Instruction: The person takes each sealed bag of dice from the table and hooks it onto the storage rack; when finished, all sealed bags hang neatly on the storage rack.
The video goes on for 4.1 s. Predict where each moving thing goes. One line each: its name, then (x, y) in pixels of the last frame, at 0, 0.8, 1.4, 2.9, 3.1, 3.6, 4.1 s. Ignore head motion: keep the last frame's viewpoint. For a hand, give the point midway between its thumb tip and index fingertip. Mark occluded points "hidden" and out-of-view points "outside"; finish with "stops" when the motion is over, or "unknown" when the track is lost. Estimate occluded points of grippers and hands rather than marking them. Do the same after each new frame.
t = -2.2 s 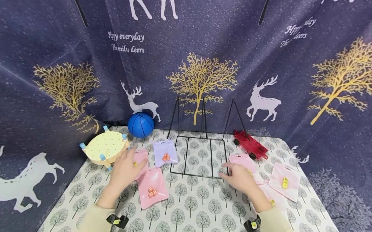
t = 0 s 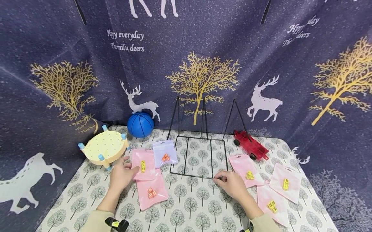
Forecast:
pink bag of yellow dice: (143, 164) (143, 163) (147, 158) (164, 157) (164, 155) (166, 153) (167, 146)
left hand: (131, 162) (133, 162) (136, 160) (147, 162) (148, 160) (150, 159) (154, 151)

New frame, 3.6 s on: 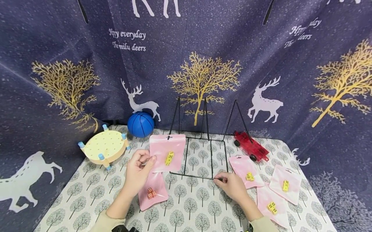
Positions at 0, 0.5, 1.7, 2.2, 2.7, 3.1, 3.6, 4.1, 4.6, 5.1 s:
pink bag of yellow dice: (167, 153) (168, 146) (177, 119) (178, 115) (177, 113) stops
left hand: (151, 158) (154, 151) (166, 123) (167, 119) (165, 118) (161, 120) (151, 130) (147, 144) (141, 165) (140, 183)

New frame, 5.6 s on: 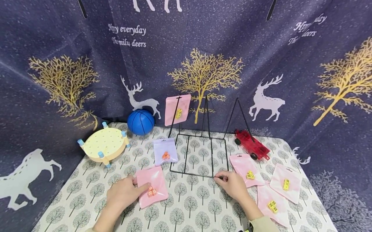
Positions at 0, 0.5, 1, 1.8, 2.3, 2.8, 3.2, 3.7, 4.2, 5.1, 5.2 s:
pink bag of orange dice: (152, 186) (154, 186) (155, 186) (156, 187) (157, 185) (162, 180) (170, 177) (183, 172) (198, 164) (208, 154) (208, 153)
left hand: (142, 187) (147, 185) (148, 181) (151, 185) (153, 184) (157, 180) (165, 178) (177, 174) (190, 167) (200, 157) (200, 157)

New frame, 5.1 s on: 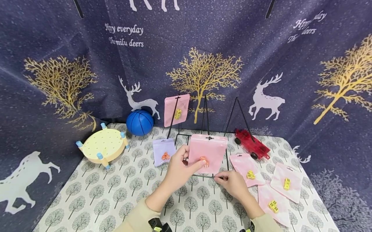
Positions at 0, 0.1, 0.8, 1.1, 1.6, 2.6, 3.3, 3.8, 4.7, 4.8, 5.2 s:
pink bag of orange dice: (207, 155) (207, 154) (205, 140) (205, 134) (205, 122) (204, 113) stops
left hand: (200, 158) (199, 158) (199, 145) (199, 138) (199, 126) (199, 118) (185, 132) (165, 140) (155, 151) (156, 151) (159, 151)

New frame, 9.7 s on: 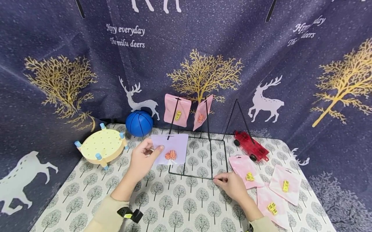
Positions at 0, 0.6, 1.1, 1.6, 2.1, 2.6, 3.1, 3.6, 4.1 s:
purple bag of orange dice: (169, 150) (174, 138) (174, 126) (177, 118) stops
left hand: (158, 149) (165, 136) (166, 125) (168, 118) (168, 117) (165, 124) (161, 139) (170, 163) (175, 173)
right hand: (213, 181) (213, 181) (213, 181) (213, 181) (213, 181) (213, 181) (213, 181) (226, 180) (277, 175)

